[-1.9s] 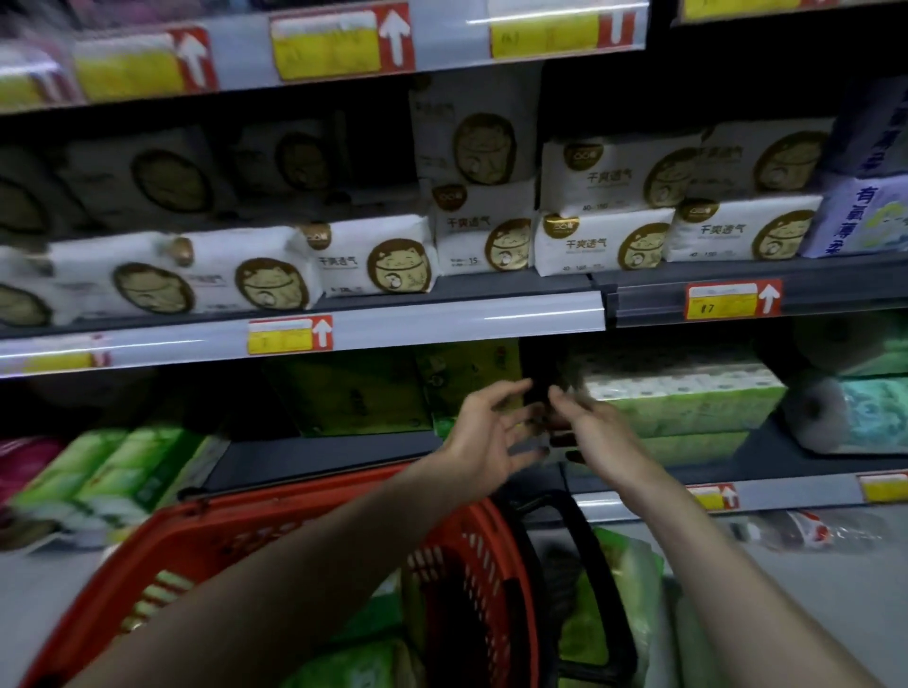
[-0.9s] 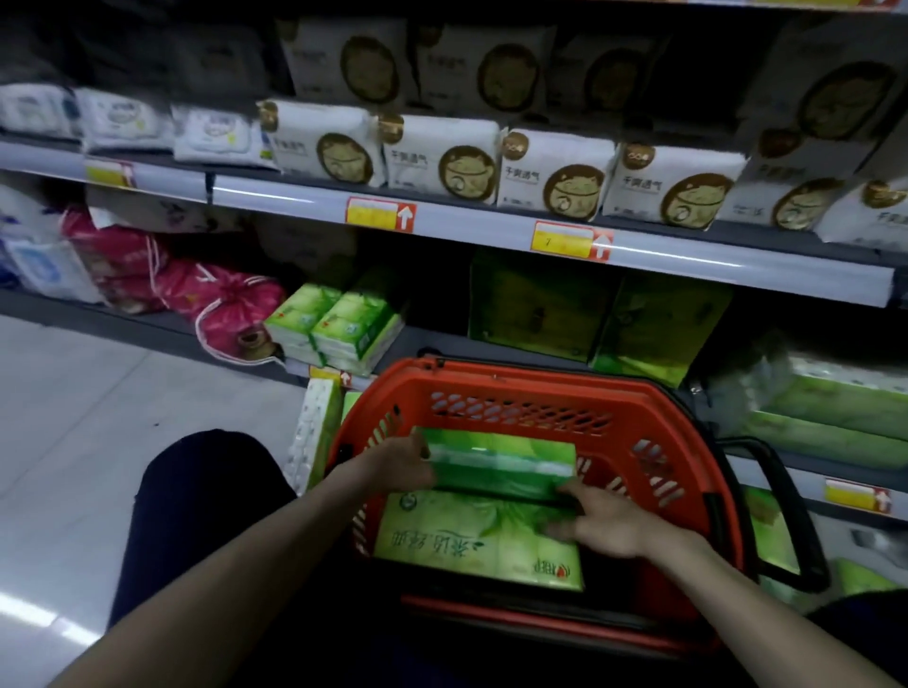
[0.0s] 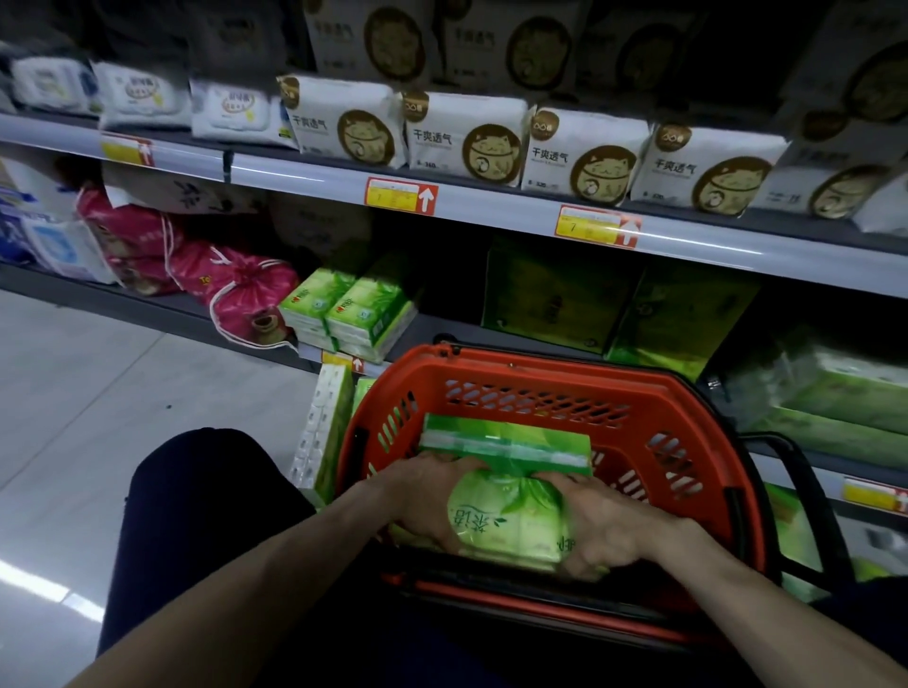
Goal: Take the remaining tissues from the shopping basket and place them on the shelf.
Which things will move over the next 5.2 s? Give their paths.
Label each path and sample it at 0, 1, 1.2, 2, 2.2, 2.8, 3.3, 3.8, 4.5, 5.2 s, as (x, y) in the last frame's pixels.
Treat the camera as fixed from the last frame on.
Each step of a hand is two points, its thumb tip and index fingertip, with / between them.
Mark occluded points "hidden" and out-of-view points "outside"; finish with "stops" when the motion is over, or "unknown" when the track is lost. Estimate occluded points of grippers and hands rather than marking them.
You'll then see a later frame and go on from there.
slim green pocket tissue pack: (499, 516) (473, 416) (440, 411) (362, 300) (351, 296) (341, 277) (320, 280) (314, 276) (312, 284) (312, 284)
left hand: (458, 551)/(483, 460) (426, 372)/(423, 361) (376, 353)/(396, 358) (316, 265)/(319, 274) (300, 260)/(314, 268) (263, 259)/(279, 268) (270, 276)/(278, 277) (262, 265)/(279, 283) (398, 268)/(414, 266) (477, 453)/(477, 438)
right hand: (576, 576)/(532, 468) (485, 486)/(518, 409) (449, 423)/(474, 408) (329, 290)/(348, 311) (322, 285)/(344, 306) (308, 264)/(338, 284) (297, 275)/(320, 290) (307, 282)/(317, 300) (423, 295)/(414, 301) (547, 484)/(545, 456)

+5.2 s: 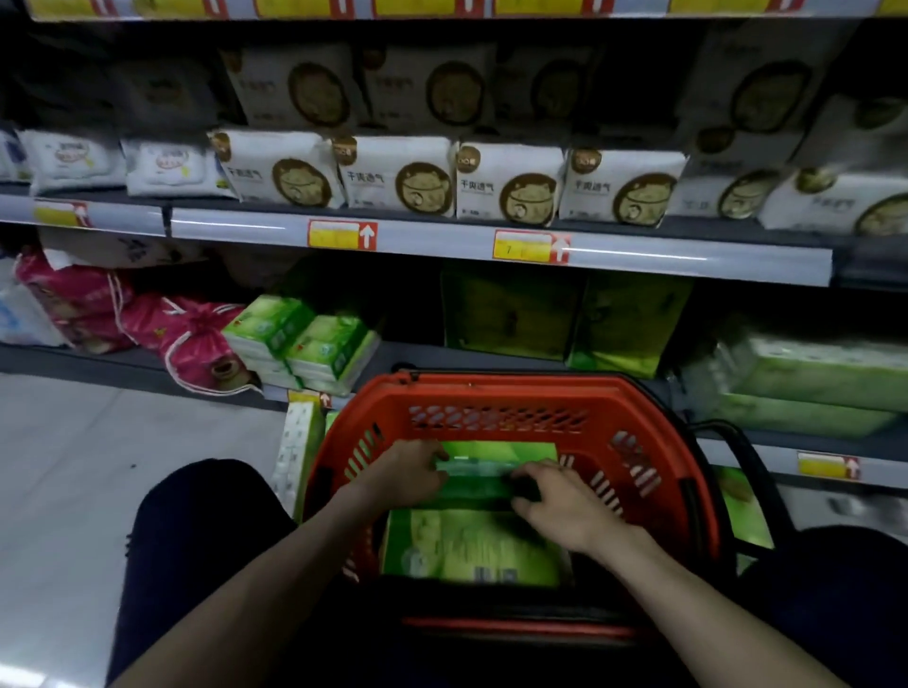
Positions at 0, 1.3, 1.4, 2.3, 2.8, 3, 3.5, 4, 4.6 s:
large light green tissue pack: (475, 548) (486, 542) (487, 541) (483, 454) (514, 409) (536, 416) (703, 339) (711, 363) (676, 334)
left hand: (444, 477)/(444, 461) (437, 567)/(481, 496) (439, 565)/(482, 494) (432, 463)/(440, 379) (446, 423)/(456, 369) (483, 426)/(479, 382) (613, 402)/(595, 313) (651, 363)/(651, 290) (605, 361)/(610, 334)
right hand: (514, 499)/(511, 471) (550, 580)/(516, 492) (554, 579)/(515, 496) (584, 419)/(591, 349) (577, 416)/(557, 371) (592, 424)/(583, 363) (755, 429)/(772, 287) (772, 377)/(793, 303) (688, 391)/(694, 353)

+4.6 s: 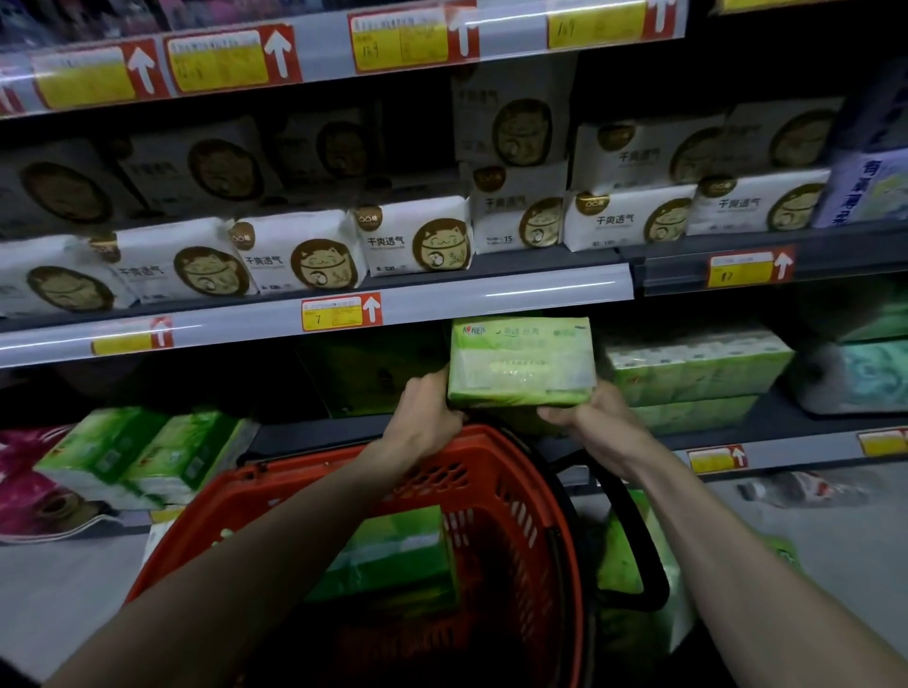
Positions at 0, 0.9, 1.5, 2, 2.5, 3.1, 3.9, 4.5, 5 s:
large dark and lime green tissue pack: (383, 565) (383, 565) (383, 565) (383, 565) (383, 565) (378, 566) (330, 517) (319, 373) (287, 382)
left hand: (459, 412)/(461, 380) (466, 397)/(464, 393) (452, 397)/(437, 365) (331, 480)/(334, 435) (323, 568)/(338, 501) (318, 617)/(348, 515) (241, 560)/(272, 454) (166, 474)/(188, 385) (147, 432)/(39, 301)
right hand: (540, 427)/(543, 384) (524, 362)/(558, 353) (516, 382)/(574, 371) (374, 488)/(381, 433) (386, 531)/(385, 477) (418, 599)/(398, 505) (405, 487)/(413, 450) (351, 521)/(354, 428) (364, 479)/(381, 354)

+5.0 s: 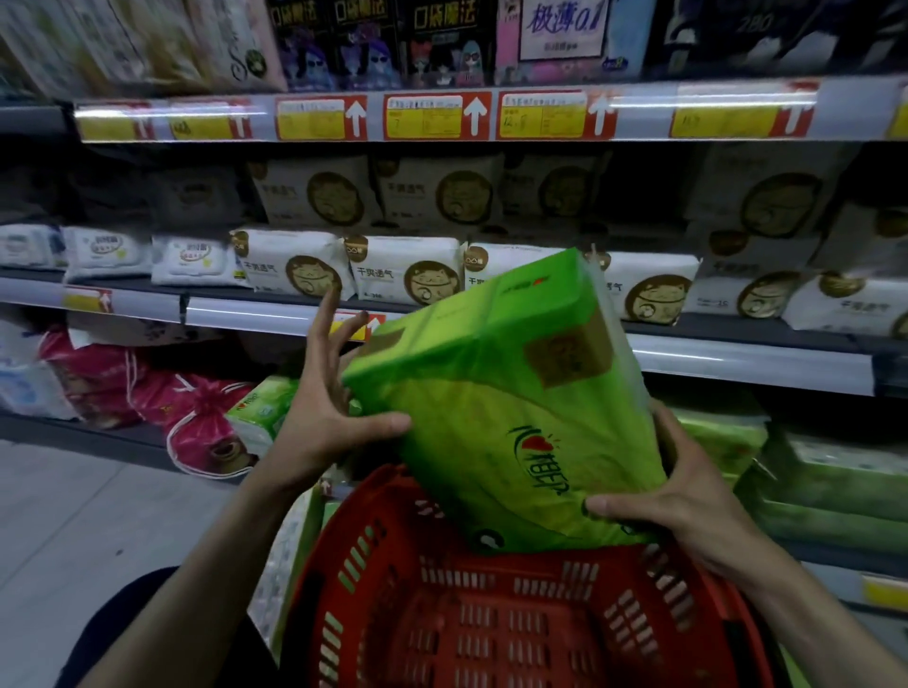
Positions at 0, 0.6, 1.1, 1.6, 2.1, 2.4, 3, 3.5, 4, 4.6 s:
large dark and lime green tissue pack: (511, 404) (517, 447) (506, 428) (486, 429) (509, 433) (503, 430) (519, 425) (523, 428) (521, 427) (535, 425)
left hand: (417, 426)/(344, 292) (454, 519)/(449, 430) (455, 446)/(444, 410) (459, 412)/(438, 406) (457, 420)/(455, 403) (471, 427)/(449, 411) (467, 438)/(461, 404) (471, 446)/(473, 418) (473, 459)/(477, 418) (478, 648)/(491, 587)
right hand: (588, 520)/(609, 399) (619, 517)/(565, 428) (589, 486)/(546, 407) (528, 438)/(542, 423) (540, 433)/(565, 431) (533, 422)/(560, 422) (522, 444)/(551, 414) (520, 452)/(552, 419) (520, 457)/(557, 421) (516, 651)/(512, 568)

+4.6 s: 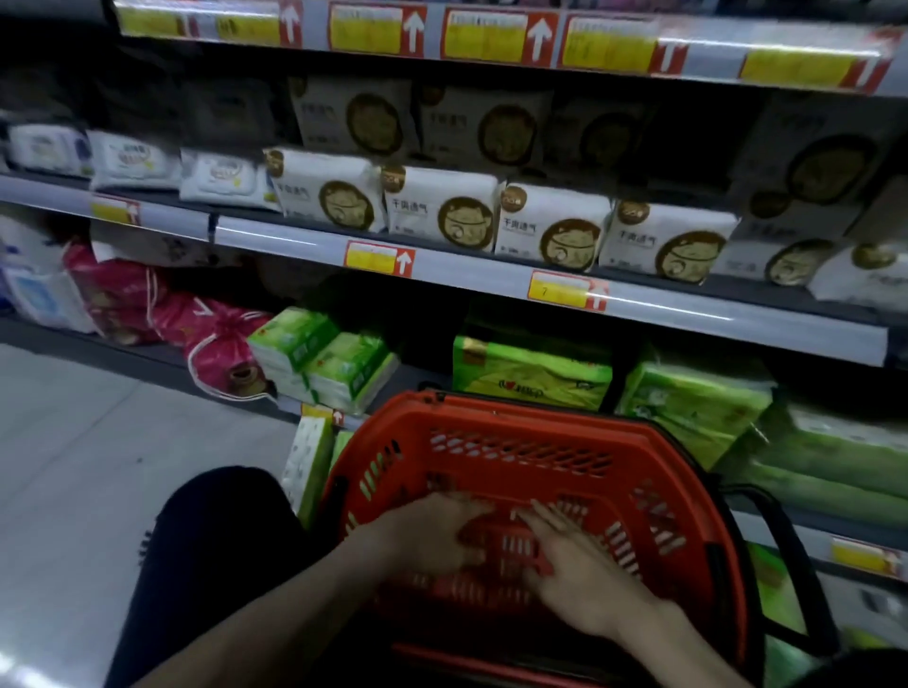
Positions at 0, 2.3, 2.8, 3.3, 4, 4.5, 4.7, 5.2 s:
wide green and white tissue multipack: (340, 448) (336, 487) (332, 405) (372, 357) (748, 485) outside outside outside
left hand: (484, 558)/(497, 511) (362, 486)/(317, 463) (337, 450)/(305, 397) (355, 443)/(375, 310) (679, 552)/(765, 459) (880, 499)/(848, 489) (894, 493)/(899, 478) outside/(904, 402)
right hand: (516, 565)/(516, 497) (334, 422)/(341, 416) (372, 387)/(373, 378) (445, 333)/(429, 369) (819, 470)/(752, 485) outside outside outside

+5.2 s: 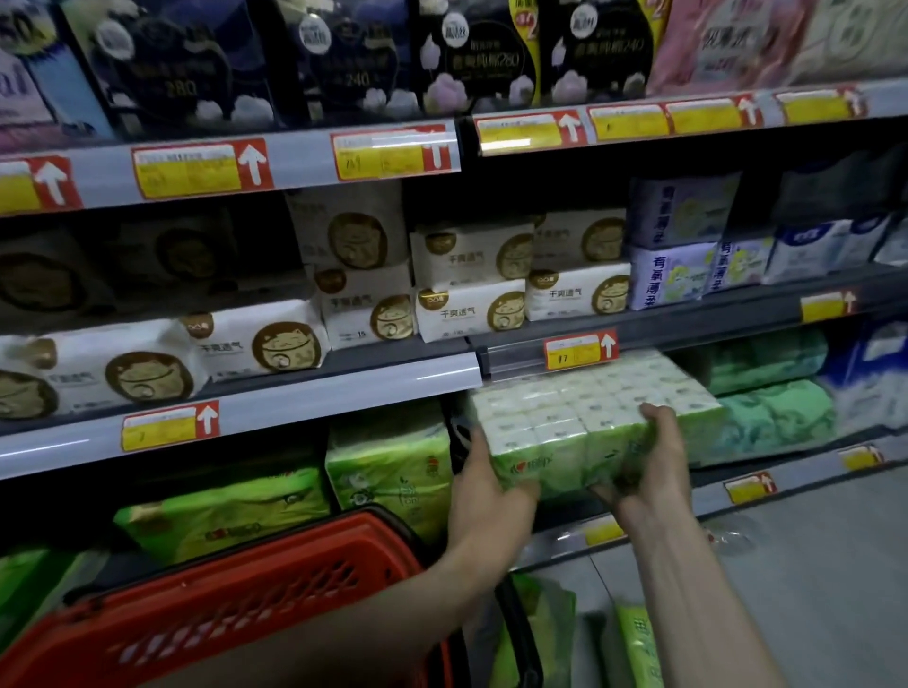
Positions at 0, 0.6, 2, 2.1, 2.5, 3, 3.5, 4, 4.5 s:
wide green and white tissue multipack: (593, 423) (563, 420) (581, 405) (582, 406) (570, 396) (570, 396) (570, 396) (570, 396) hidden
left hand: (531, 482)/(501, 412) (491, 438)/(457, 406) (497, 463)/(498, 422) (488, 472)/(503, 429) (430, 507)/(438, 480) outside outside outside outside
right hand: (632, 405)/(626, 419) (593, 397)/(598, 438) (560, 407)/(554, 401) (558, 418)/(551, 416) (505, 468)/(495, 472) (234, 621)/(230, 588) outside outside outside

